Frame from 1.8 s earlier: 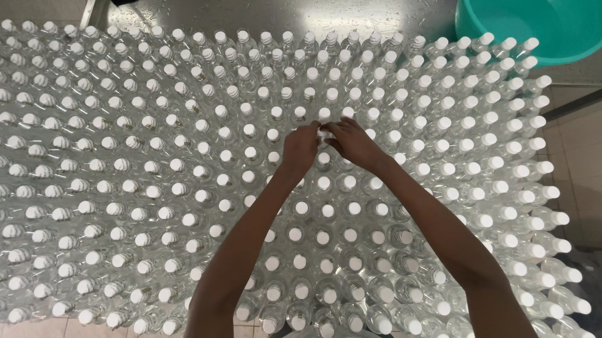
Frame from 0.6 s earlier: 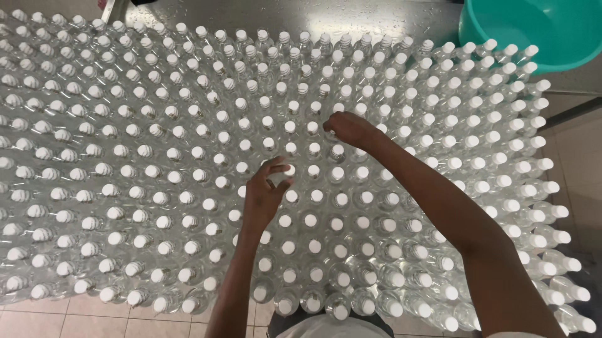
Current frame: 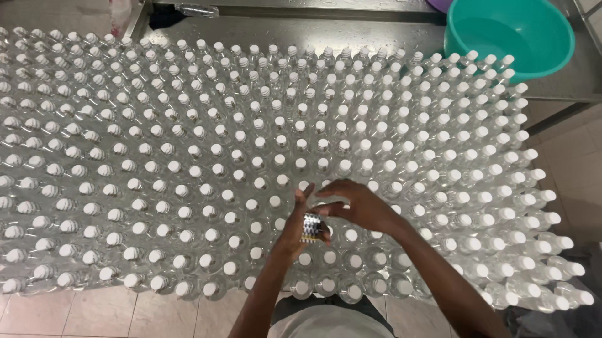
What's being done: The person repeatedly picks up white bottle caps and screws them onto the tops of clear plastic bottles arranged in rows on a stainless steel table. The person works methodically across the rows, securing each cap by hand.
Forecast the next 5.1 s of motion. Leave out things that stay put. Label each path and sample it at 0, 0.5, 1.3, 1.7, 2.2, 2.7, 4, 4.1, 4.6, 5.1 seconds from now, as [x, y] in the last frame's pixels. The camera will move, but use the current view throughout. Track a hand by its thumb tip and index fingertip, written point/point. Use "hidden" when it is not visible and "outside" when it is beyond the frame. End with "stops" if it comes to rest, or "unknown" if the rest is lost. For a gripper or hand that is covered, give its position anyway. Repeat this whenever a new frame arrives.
stack of printed clear cap seals: [311, 227] [327, 264] [389, 312] [404, 327] [344, 230] [316, 190] hidden hidden [313, 180] [323, 174]
clear plastic cap seal: hidden [332, 254] [392, 294] [406, 296] [385, 200] [347, 158] [348, 164] [346, 166] [340, 166] [341, 165]
left hand: [294, 189]/[314, 189] [331, 230]/[346, 227] [389, 282]/[401, 298] [400, 297]/[413, 301] [359, 226]/[359, 214] [329, 188]/[329, 181] [341, 171]/[337, 173] [336, 171]/[333, 173] [322, 182]/[313, 174] [308, 152]/[338, 160]
right hand: [325, 208]/[320, 194] [332, 260]/[331, 240] [391, 295]/[385, 286] [419, 299]/[405, 281] [391, 202]/[378, 193] [354, 157]/[344, 150] [356, 169]/[349, 160] [354, 167]/[348, 154] [343, 169]/[336, 164] [345, 173]/[338, 167]

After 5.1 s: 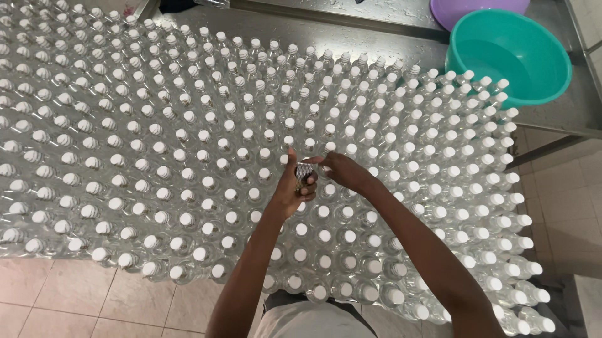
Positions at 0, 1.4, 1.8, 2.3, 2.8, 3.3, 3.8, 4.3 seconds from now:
stack of printed clear cap seals: [304, 174] [324, 171] [332, 169] [330, 167] [328, 166] [320, 172] [316, 176] [312, 211]
clear plastic cap seal: hidden [354, 159] [350, 164] [352, 170] [351, 170] [347, 173] [352, 169] [352, 169]
left hand: [291, 150]/[320, 162] [340, 167]/[337, 165] [343, 169]/[342, 162] [352, 175]/[346, 165] [338, 169]/[331, 158] [328, 170]/[323, 163] [310, 152]/[330, 161] [308, 183]/[324, 206]
right hand: [328, 176]/[322, 170] [361, 157]/[354, 150] [359, 163]/[353, 157] [359, 173]/[355, 166] [350, 176]/[346, 165] [349, 177]/[343, 172] [331, 173]/[330, 159] [318, 205]/[314, 196]

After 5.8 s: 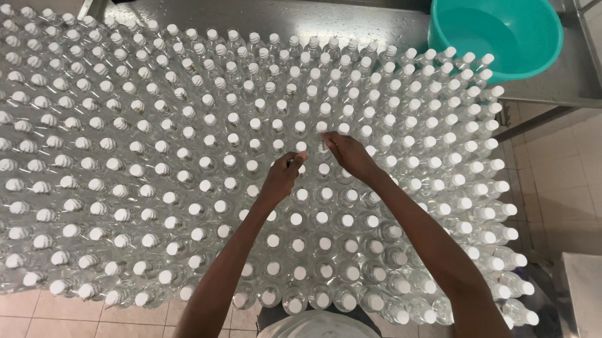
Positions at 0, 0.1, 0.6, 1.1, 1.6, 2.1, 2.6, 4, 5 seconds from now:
stack of printed clear cap seals: [291, 162] [293, 158] [312, 146] [312, 148] [304, 150] [295, 152] [296, 156] [305, 162] [309, 146]
left hand: [302, 153]/[305, 161] [307, 148]/[306, 154] [320, 142]/[320, 138] [319, 145]/[319, 141] [320, 151]/[316, 144] [303, 153]/[301, 145] [304, 156]/[306, 148] [308, 136]/[319, 144] [322, 119]/[326, 134]
right hand: [327, 142]/[323, 135] [326, 143]/[321, 135] [330, 146]/[330, 142] [331, 146]/[329, 141] [334, 155]/[328, 146] [327, 156]/[317, 145] [325, 157]/[320, 155] [335, 133]/[325, 128] [325, 135]/[323, 124]

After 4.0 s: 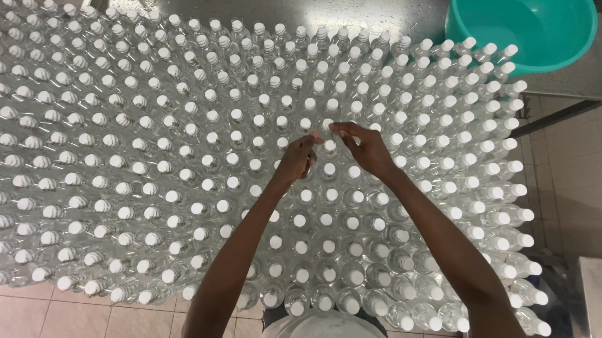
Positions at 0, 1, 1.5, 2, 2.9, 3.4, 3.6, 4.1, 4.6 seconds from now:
stack of printed clear cap seals: [309, 161] [313, 145] [315, 136] [298, 143] [297, 153] [289, 127] [289, 122] hidden hidden
clear plastic cap seal: hidden hidden hidden hidden [302, 145] [312, 91] [304, 90] [303, 98] [309, 101]
left hand: [312, 135]/[323, 142] [327, 116]/[331, 132] [320, 112]/[327, 128] [299, 114]/[309, 126] [290, 121]/[310, 141] [284, 103]/[300, 115] [286, 99]/[300, 109] [295, 91]/[302, 98] [304, 88]/[308, 102]
right hand: [340, 133]/[329, 127] [330, 133]/[328, 122] [326, 132]/[323, 117] [325, 131]/[320, 127] [305, 150]/[301, 138] [320, 98]/[308, 85] [313, 92]/[302, 83] [309, 99]/[306, 95] [316, 109]/[310, 94]

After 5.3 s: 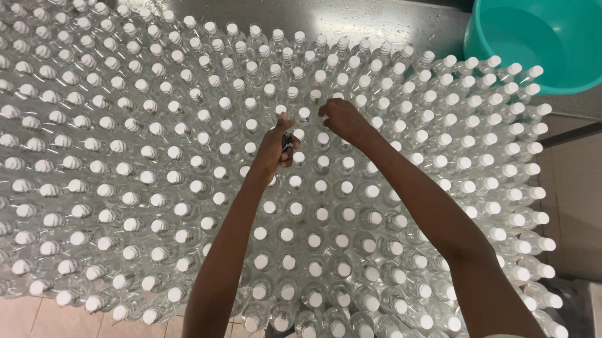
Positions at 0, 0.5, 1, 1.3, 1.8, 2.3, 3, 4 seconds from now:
stack of printed clear cap seals: [287, 142] [286, 153] [297, 174] [305, 174] [292, 160] [308, 95] [304, 93] [320, 90]
clear plastic cap seal: hidden hidden [302, 166] [313, 160] [338, 85] [337, 96] stops
left hand: [286, 116]/[297, 126] [271, 121]/[296, 129] [289, 140]/[319, 154] [296, 144]/[326, 160] [289, 131]/[310, 143] [322, 90]/[319, 95] [317, 89]/[313, 90] [330, 88]/[327, 92]
right hand: [324, 122]/[319, 117] [316, 122]/[315, 107] [303, 171]/[301, 156] [318, 170]/[315, 157] [356, 90]/[347, 76] [354, 96]/[345, 83] [343, 88]/[335, 83] [344, 106]/[338, 89]

